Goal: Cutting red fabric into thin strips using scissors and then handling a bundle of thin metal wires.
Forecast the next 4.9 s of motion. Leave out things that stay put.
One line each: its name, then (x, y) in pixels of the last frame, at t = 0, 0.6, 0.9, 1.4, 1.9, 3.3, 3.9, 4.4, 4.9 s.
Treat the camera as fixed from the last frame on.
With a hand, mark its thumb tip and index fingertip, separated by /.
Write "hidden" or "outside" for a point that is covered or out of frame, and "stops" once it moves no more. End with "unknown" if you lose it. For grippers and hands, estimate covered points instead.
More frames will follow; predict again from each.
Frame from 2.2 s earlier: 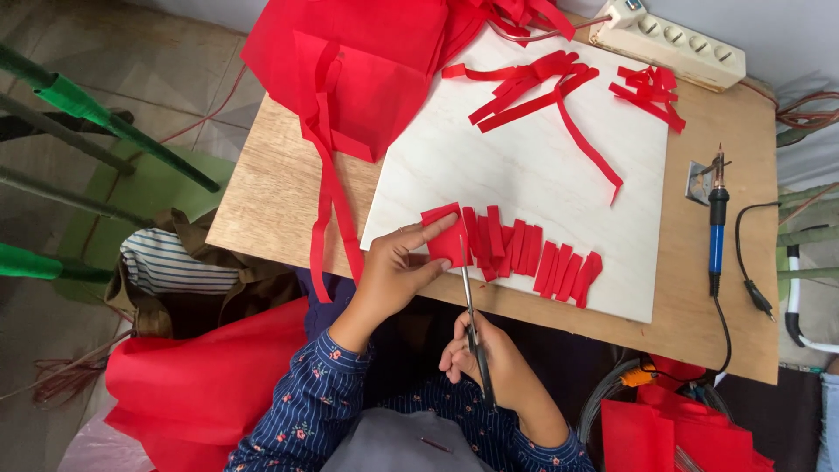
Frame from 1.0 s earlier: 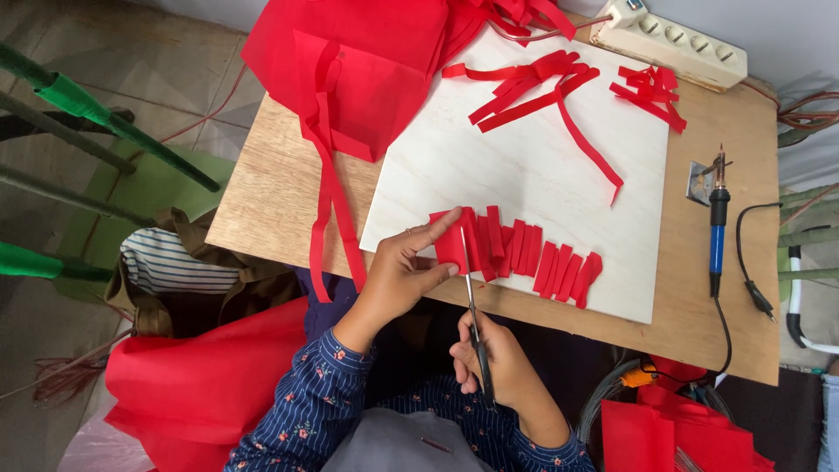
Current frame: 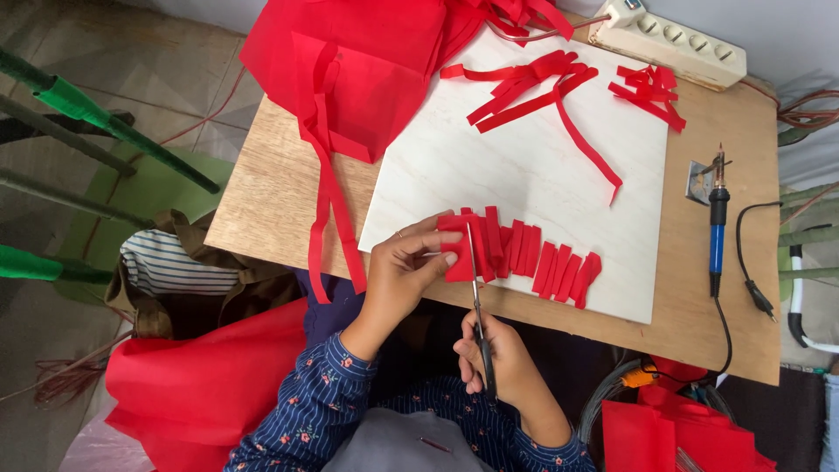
black-handled scissors: (478, 312) (481, 308) (481, 307) (485, 298) (471, 315) (472, 312) (473, 313) (476, 312) (488, 286)
small folded red fabric piece: (458, 249) (461, 259) (460, 257) (465, 257) (447, 227) (455, 242) (454, 246) (464, 265) (476, 256)
left hand: (456, 257)/(459, 235) (459, 267)/(460, 236) (460, 266)/(460, 233) (466, 267)/(467, 233) (449, 255)/(442, 203) (450, 268)/(454, 210) (450, 243)/(428, 193) (464, 257)/(446, 207) (478, 249)/(464, 196)
right hand: (453, 340)/(467, 344) (456, 337)/(469, 343) (453, 333)/(470, 341) (458, 324)/(472, 329) (450, 350)/(459, 347) (447, 340)/(465, 343) (449, 344)/(469, 348) (451, 341)/(467, 344) (462, 313)/(471, 317)

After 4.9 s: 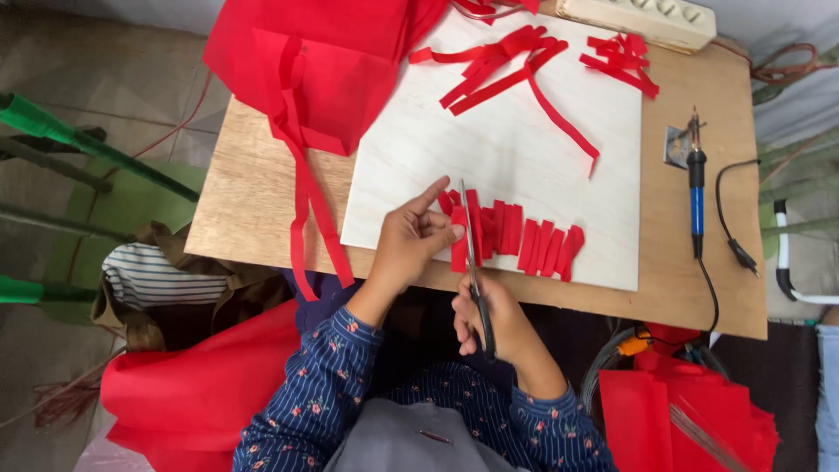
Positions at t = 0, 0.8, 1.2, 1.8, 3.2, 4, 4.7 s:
black-handled scissors: (473, 269) (619, 188) (621, 159) (539, 180) (548, 180) (547, 189) (547, 189)
small folded red fabric piece: (459, 240) (398, 197) stops
bundle of thin metal wires: (708, 442) (708, 442) (708, 442) (723, 453) (821, 422) (497, 367) (438, 254)
left hand: (460, 233)/(443, 181) (602, 225)/(578, 182) (641, 170)/(660, 184) (569, 211)/(546, 150) (580, 230)/(613, 186) (495, 358)/(507, 339) (445, 278)/(462, 284)
right hand: (449, 298)/(459, 301) (600, 232)/(633, 218) (603, 359)/(627, 321) (704, 459)/(731, 421) (805, 428)/(794, 422) (470, 384)/(459, 411) (435, 317)/(420, 305)

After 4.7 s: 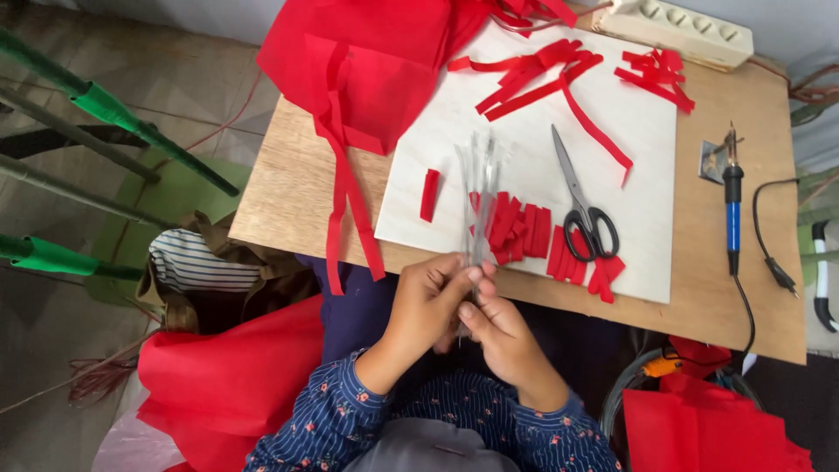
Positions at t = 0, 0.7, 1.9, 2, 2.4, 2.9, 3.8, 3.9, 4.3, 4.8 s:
bundle of thin metal wires: (477, 236) (457, 213) (463, 219) (462, 220) (436, 207) (408, 216) (469, 266) (476, 270) (476, 277) (467, 276)
left hand: (478, 268)/(493, 275) (465, 247)/(472, 259) (465, 254)/(469, 257) (466, 255)/(469, 258) (449, 246)/(461, 243) (418, 237)/(429, 238) (494, 312)/(495, 308) (495, 315)/(497, 310) (493, 313)/(496, 304) (484, 326)/(485, 329)
right hand: (463, 309)/(448, 298) (474, 239)/(478, 245) (483, 240)/(486, 225) (479, 243)/(484, 232) (506, 238)/(507, 230) (569, 249)/(576, 245) (551, 235)/(560, 228) (551, 232)/(556, 221) (559, 229)/(555, 226) (575, 246)/(570, 230)

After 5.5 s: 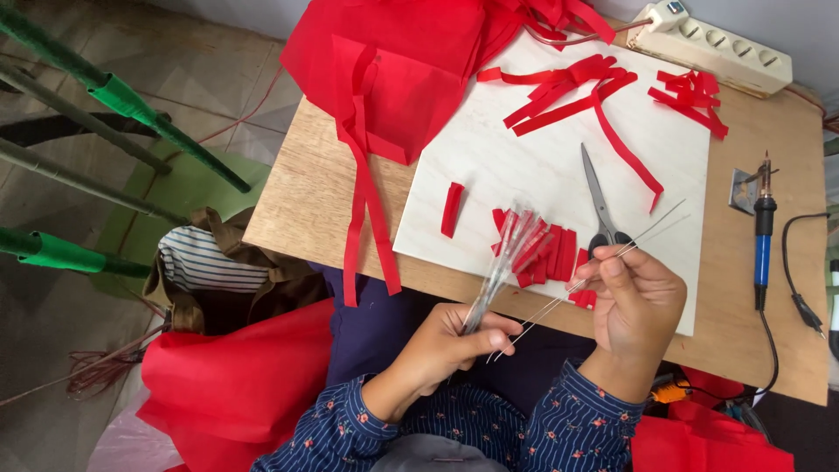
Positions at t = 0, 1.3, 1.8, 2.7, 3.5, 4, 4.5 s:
bundle of thin metal wires: (488, 291) (528, 339) (477, 273) (502, 271) (500, 271) (454, 252) (507, 278)
left hand: (506, 335)/(518, 329) (518, 346)/(517, 340) (485, 293)/(505, 288) (499, 297)/(504, 305) (500, 296)/(497, 305) (462, 269)/(471, 275) (505, 301)/(513, 303)
right hand: (604, 258)/(598, 250) (600, 256)/(595, 249) (613, 271)/(611, 263) (522, 277)/(523, 268) (514, 272)/(515, 266) (603, 270)/(599, 267) (521, 267)/(526, 253)

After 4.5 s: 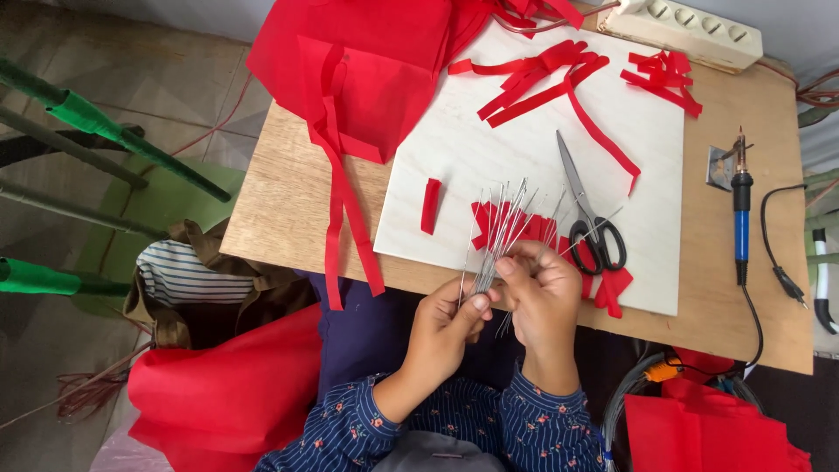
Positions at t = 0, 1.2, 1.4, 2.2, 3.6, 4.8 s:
bundle of thin metal wires: (486, 271) (467, 275) (462, 267) (454, 265) (432, 257) (455, 271)
left hand: (485, 295)/(493, 297) (485, 296)/(477, 297) (475, 288)/(477, 295) (462, 288)/(471, 298) (435, 274)/(448, 290) (457, 290)/(466, 293)
right hand: (499, 259)/(503, 246) (506, 257)/(511, 268) (507, 255)/(510, 264) (536, 268)/(546, 267) (640, 270)/(621, 258) (494, 256)/(493, 253)

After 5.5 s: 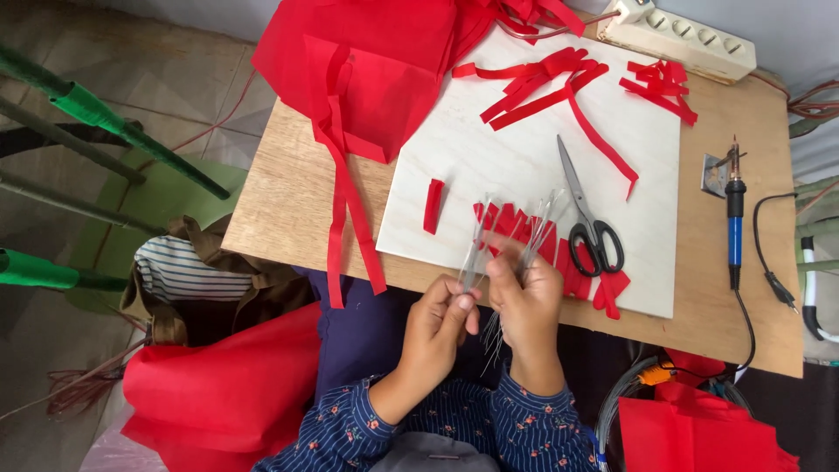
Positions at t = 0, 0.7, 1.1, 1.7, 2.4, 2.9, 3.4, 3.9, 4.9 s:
bundle of thin metal wires: (469, 273) (446, 266) (477, 280) (469, 280) (474, 280) (488, 278) (483, 276) (409, 308) (457, 358)
left hand: (469, 295)/(475, 301) (447, 284)/(461, 291) (473, 300)/(486, 311) (470, 296)/(485, 304) (471, 298)/(483, 304) (469, 298)/(477, 310) (460, 308)/(464, 275) (413, 364)/(410, 327) (442, 384)/(442, 404)
right hand: (492, 259)/(486, 237) (589, 267)/(556, 259) (495, 260)/(491, 262) (499, 258)/(494, 242) (497, 257)/(495, 258) (482, 261)/(480, 248) (485, 267)/(470, 281) (397, 314)/(398, 343) (451, 378)/(428, 390)

